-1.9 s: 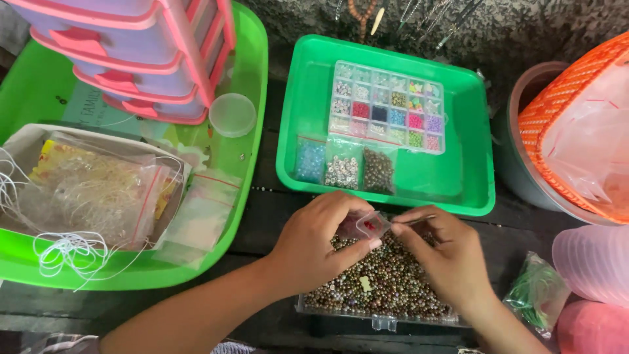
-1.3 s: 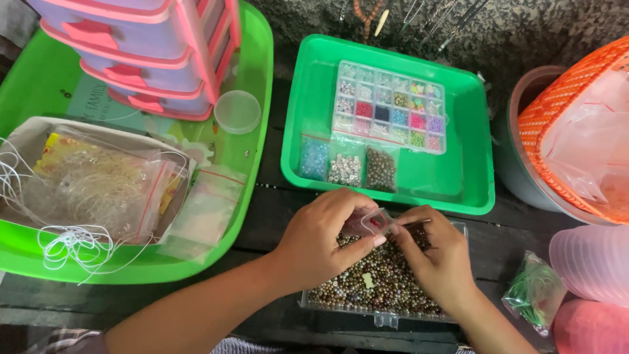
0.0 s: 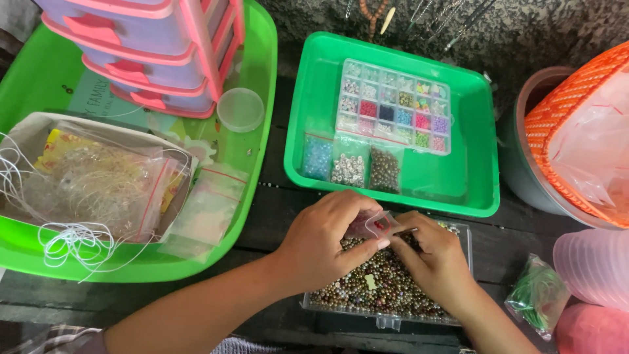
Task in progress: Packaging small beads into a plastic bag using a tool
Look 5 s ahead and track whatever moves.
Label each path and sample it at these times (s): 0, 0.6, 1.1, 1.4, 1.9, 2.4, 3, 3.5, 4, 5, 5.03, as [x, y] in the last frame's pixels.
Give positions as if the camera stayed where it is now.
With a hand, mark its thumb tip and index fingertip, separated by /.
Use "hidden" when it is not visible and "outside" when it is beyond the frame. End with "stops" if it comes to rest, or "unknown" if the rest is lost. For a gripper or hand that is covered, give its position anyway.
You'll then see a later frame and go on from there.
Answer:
metal tweezers: [401, 233] [445, 214] [403, 231] [400, 234] [443, 216] [400, 231] [397, 235] [431, 237] [445, 221] stops
right hand: [390, 238]/[387, 234] [437, 213]/[439, 213] [391, 236]/[388, 231] [390, 240]/[389, 233] [432, 216]/[436, 215] [390, 236]/[385, 233] [385, 242]/[381, 236] [411, 243]/[413, 239] [426, 223]/[427, 221] [434, 224]/[437, 222] [433, 225]/[437, 223]

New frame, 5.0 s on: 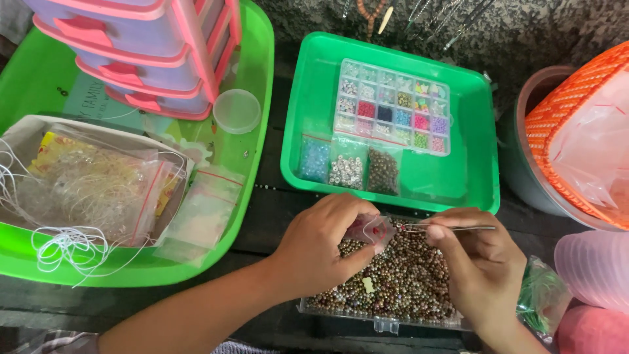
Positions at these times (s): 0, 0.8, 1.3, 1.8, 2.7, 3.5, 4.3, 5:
metal tweezers: [446, 228] [420, 229] [437, 247] [431, 252] [407, 236] [449, 224] [409, 234] [446, 226]
right hand: [432, 228]/[435, 225] [410, 237]/[403, 225] [432, 260]/[422, 255] [426, 264]/[414, 258] [396, 246]/[392, 238] [435, 232]/[437, 223] [400, 243]/[396, 237] [432, 230]/[436, 225]

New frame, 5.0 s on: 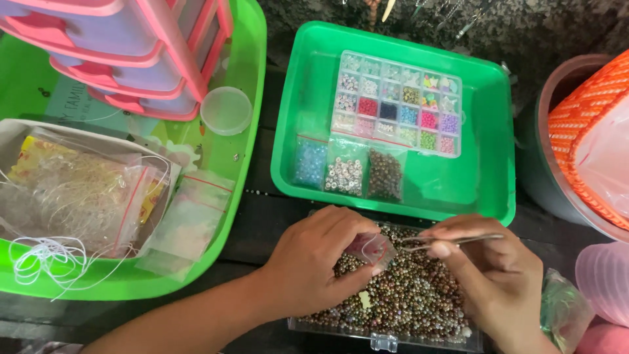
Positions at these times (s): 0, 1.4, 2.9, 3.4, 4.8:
metal tweezers: [451, 241] [411, 239] [410, 249] [440, 243] [405, 254]
right hand: [435, 245]/[439, 239] [402, 245]/[397, 235] [401, 258]/[395, 250] [419, 252]/[420, 246] [389, 264]/[384, 256]

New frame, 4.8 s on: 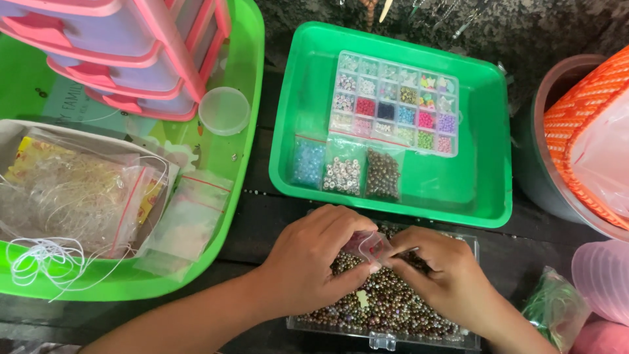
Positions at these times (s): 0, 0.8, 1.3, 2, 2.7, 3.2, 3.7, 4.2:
metal tweezers: [403, 253] [436, 244] [412, 250] [416, 253] [403, 256] stops
right hand: [387, 263]/[382, 255] [416, 254]/[416, 250] [400, 259]/[396, 253] [404, 262]/[400, 256] [393, 265]/[389, 259] [393, 266]/[388, 259] stops

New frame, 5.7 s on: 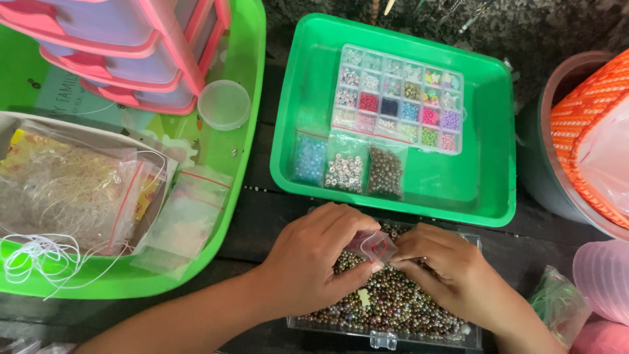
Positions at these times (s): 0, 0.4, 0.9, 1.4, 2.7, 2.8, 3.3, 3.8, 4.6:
metal tweezers: [407, 260] [446, 265] [404, 260] [451, 251] [413, 246] [438, 241] [412, 251] [406, 257] [413, 247]
right hand: [400, 269]/[392, 263] [433, 272]/[429, 265] [390, 271]/[384, 263] [432, 260]/[434, 250] [402, 253]/[400, 246] [417, 248]/[419, 242] [396, 261]/[395, 254] [393, 266]/[389, 260] [401, 255]/[398, 251]

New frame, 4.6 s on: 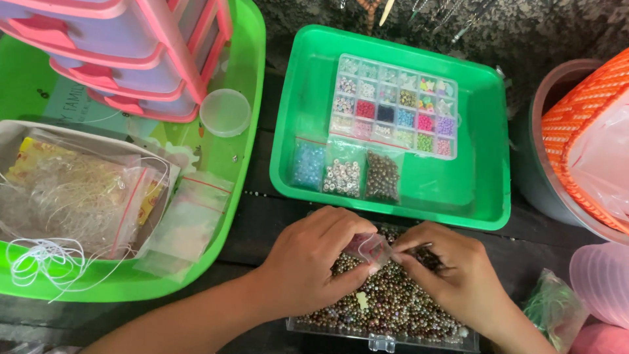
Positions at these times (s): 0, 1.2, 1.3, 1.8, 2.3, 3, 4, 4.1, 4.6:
metal tweezers: [410, 249] [406, 244] [406, 244] [407, 243] [432, 232] [404, 244] [453, 243] [443, 253] [412, 242]
right hand: [397, 257]/[395, 253] [396, 250]/[393, 243] [396, 251]/[393, 244] [396, 251]/[393, 242] [412, 237]/[411, 233] [393, 249]/[391, 244] [436, 248]/[442, 242] [427, 259]/[434, 250] [398, 247]/[396, 241]

